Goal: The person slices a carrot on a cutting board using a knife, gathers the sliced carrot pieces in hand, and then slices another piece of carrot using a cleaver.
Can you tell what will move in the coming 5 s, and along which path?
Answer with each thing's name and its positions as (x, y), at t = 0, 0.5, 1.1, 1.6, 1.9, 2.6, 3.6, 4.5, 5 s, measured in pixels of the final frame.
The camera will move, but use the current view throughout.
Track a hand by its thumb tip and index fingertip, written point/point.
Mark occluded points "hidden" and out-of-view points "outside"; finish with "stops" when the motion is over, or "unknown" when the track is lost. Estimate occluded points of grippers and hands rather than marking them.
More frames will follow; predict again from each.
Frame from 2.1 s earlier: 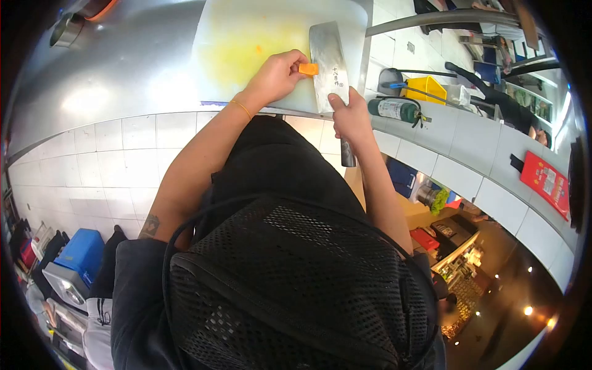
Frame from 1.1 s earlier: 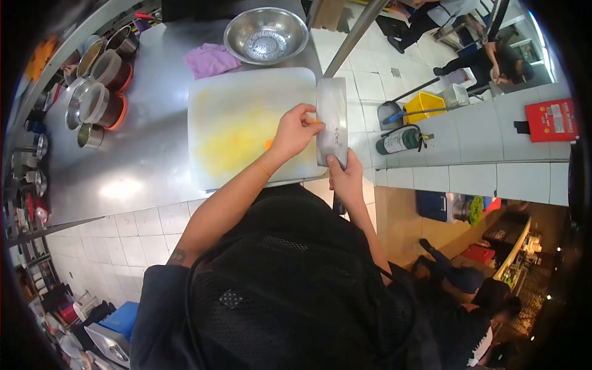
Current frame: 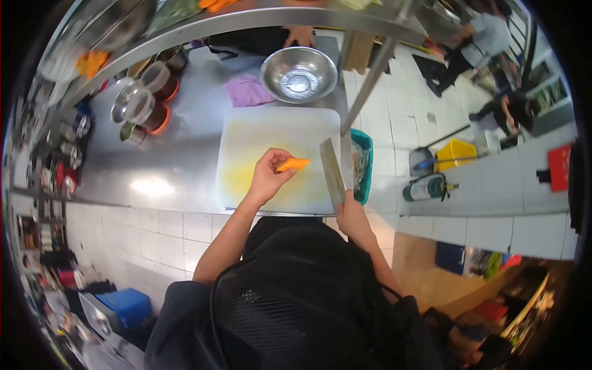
steel cleaver: (333, 178) (330, 178) (331, 179) (330, 179) (330, 178) (294, 154) stops
diamond-shaped carrot block: (293, 165) (287, 168) (281, 171) (276, 172) (278, 171) (266, 187) stops
left hand: (292, 165)/(289, 150) (280, 172)/(279, 156) (277, 178)/(271, 155) (272, 174)/(267, 155) (266, 166)/(268, 164) (244, 177)/(239, 166) (288, 162)/(295, 136) (312, 101)/(319, 102) (337, 75)/(337, 75)
right hand: (341, 202)/(346, 198) (336, 205)/(341, 195) (337, 205)/(342, 195) (336, 206)/(341, 195) (336, 206)/(341, 195) (310, 182)/(309, 169) (286, 168)/(292, 127) (380, 45)/(376, 45) (381, 71)/(376, 68)

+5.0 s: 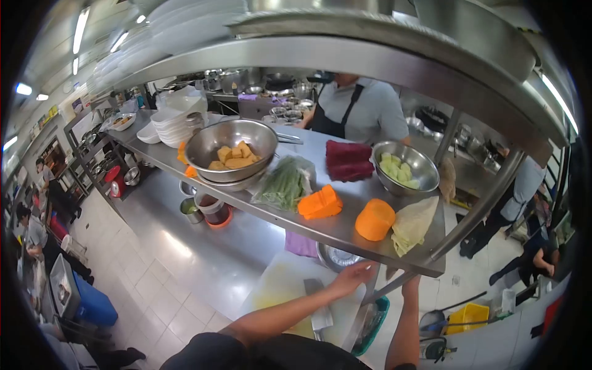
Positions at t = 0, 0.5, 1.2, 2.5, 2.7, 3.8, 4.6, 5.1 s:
steel cleaver: (320, 312) (320, 312) (320, 312) (320, 312) (320, 312) (323, 343) (314, 351) (315, 352)
diamond-shaped carrot block: (284, 325) (284, 325) (284, 325) (284, 325) (284, 325) (290, 335) (297, 334) (299, 334)
left hand: (373, 269)/(375, 265) (396, 264)/(397, 264) (391, 258)/(391, 259) (310, 281)/(312, 278) (284, 306)/(285, 299) (287, 339)/(291, 332) (285, 335)/(309, 332) (284, 334)/(311, 334)
right hand: (413, 259)/(411, 253) (404, 261)/(402, 255) (408, 250)/(422, 239) (362, 331)/(363, 329) (338, 331)/(345, 325) (317, 360)/(322, 358) (316, 359)/(315, 363) (317, 360)/(316, 364)

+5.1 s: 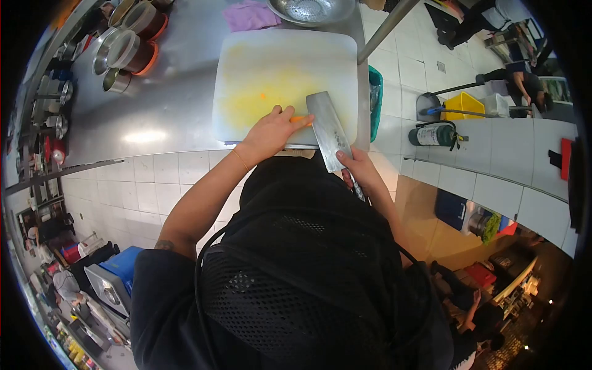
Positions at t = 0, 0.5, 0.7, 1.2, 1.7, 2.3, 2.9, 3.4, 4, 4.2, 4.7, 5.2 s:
left hand: (280, 130)/(313, 114) (279, 132)/(312, 115) (280, 131)/(313, 114) (276, 131)/(312, 113) (277, 132)/(311, 112) (277, 128)/(310, 115) (279, 129)/(311, 116) (277, 129)/(309, 116) (279, 129)/(307, 114) (285, 124)/(303, 101) (277, 127)/(307, 117) (278, 126)/(305, 114)
right hand: (338, 150)/(338, 156) (336, 150)/(337, 157) (335, 146)/(337, 157) (335, 147)/(336, 155) (337, 158)/(335, 164) (338, 164)/(335, 169) (333, 155)/(331, 163) (335, 161)/(332, 165) (330, 152)/(329, 158) (330, 152)/(329, 157) (333, 159)/(331, 162) (329, 160)/(328, 166)

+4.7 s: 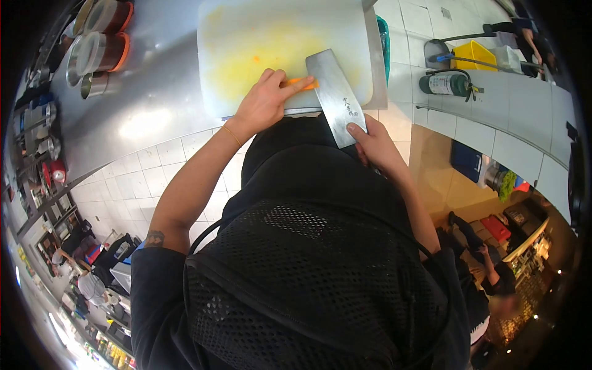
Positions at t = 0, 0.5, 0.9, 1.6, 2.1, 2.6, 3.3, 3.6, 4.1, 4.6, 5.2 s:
steel cleaver: (338, 105) (332, 106) (342, 99) (403, 101) (350, 113) (348, 104) (345, 107) (344, 107) (343, 104) (340, 99) (342, 105)
small thin carrot trimming: hidden hidden (318, 72) (388, 25) hidden hidden hidden hidden hidden hidden hidden
left hand: (278, 92)/(312, 76) (279, 91)/(310, 74) (287, 91)/(290, 55) (372, 35)/(376, 21) (297, 90)/(299, 73) (293, 88)/(298, 76) (292, 85)/(323, 74) (292, 84)/(323, 74) (293, 85)/(323, 74) (295, 86)/(319, 63) (283, 89)/(315, 76)
right hand: (349, 122)/(346, 125) (344, 123)/(343, 130) (351, 120)/(347, 121) (399, 129)/(396, 131) (367, 135)/(363, 133) (358, 122)/(356, 126) (356, 124)/(352, 130) (355, 123)/(351, 129) (354, 119)/(353, 128) (350, 113)/(349, 120) (354, 122)/(350, 126)

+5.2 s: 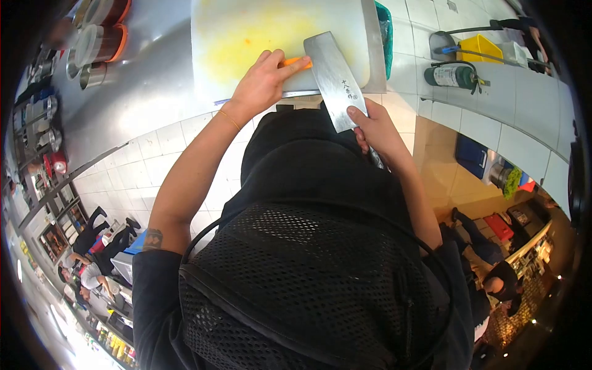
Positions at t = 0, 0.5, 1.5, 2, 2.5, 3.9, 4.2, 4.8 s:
steel cleaver: (338, 88) (333, 82) (330, 80) (327, 77) (325, 74) (319, 67) (326, 86) (318, 78)
right hand: (350, 105)/(346, 110) (345, 98)/(343, 106) (340, 96)/(339, 103) (336, 91)/(337, 97) (335, 90)/(336, 97) (326, 79)/(327, 86) (336, 103)/(335, 110) (327, 91)/(327, 100)

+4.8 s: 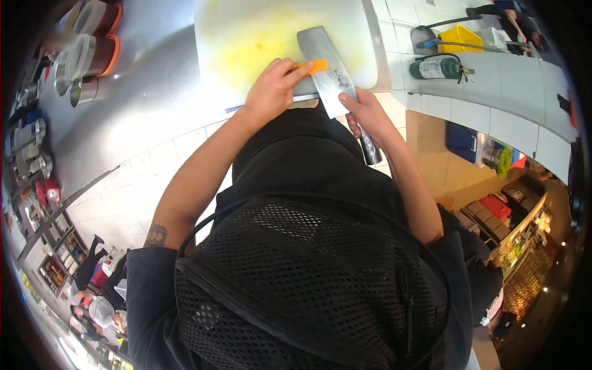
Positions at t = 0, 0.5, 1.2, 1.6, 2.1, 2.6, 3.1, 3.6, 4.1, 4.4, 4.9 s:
steel cleaver: (330, 80) (327, 74) (339, 93) (336, 89) (342, 95) (337, 98) (342, 98) (340, 98) (342, 99) (337, 93) (343, 96)
left hand: (290, 77)/(314, 62) (292, 79)/(312, 61) (296, 75)/(299, 63) stops
right hand: (341, 91)/(340, 100) (335, 83)/(338, 94) (347, 113)/(349, 115) (345, 111)/(350, 114) (353, 115)/(354, 119) (345, 118)/(345, 122) (351, 121)/(352, 121) (348, 121)/(348, 121) (351, 124)/(354, 123) (347, 117)/(351, 117) (354, 118)/(354, 119)

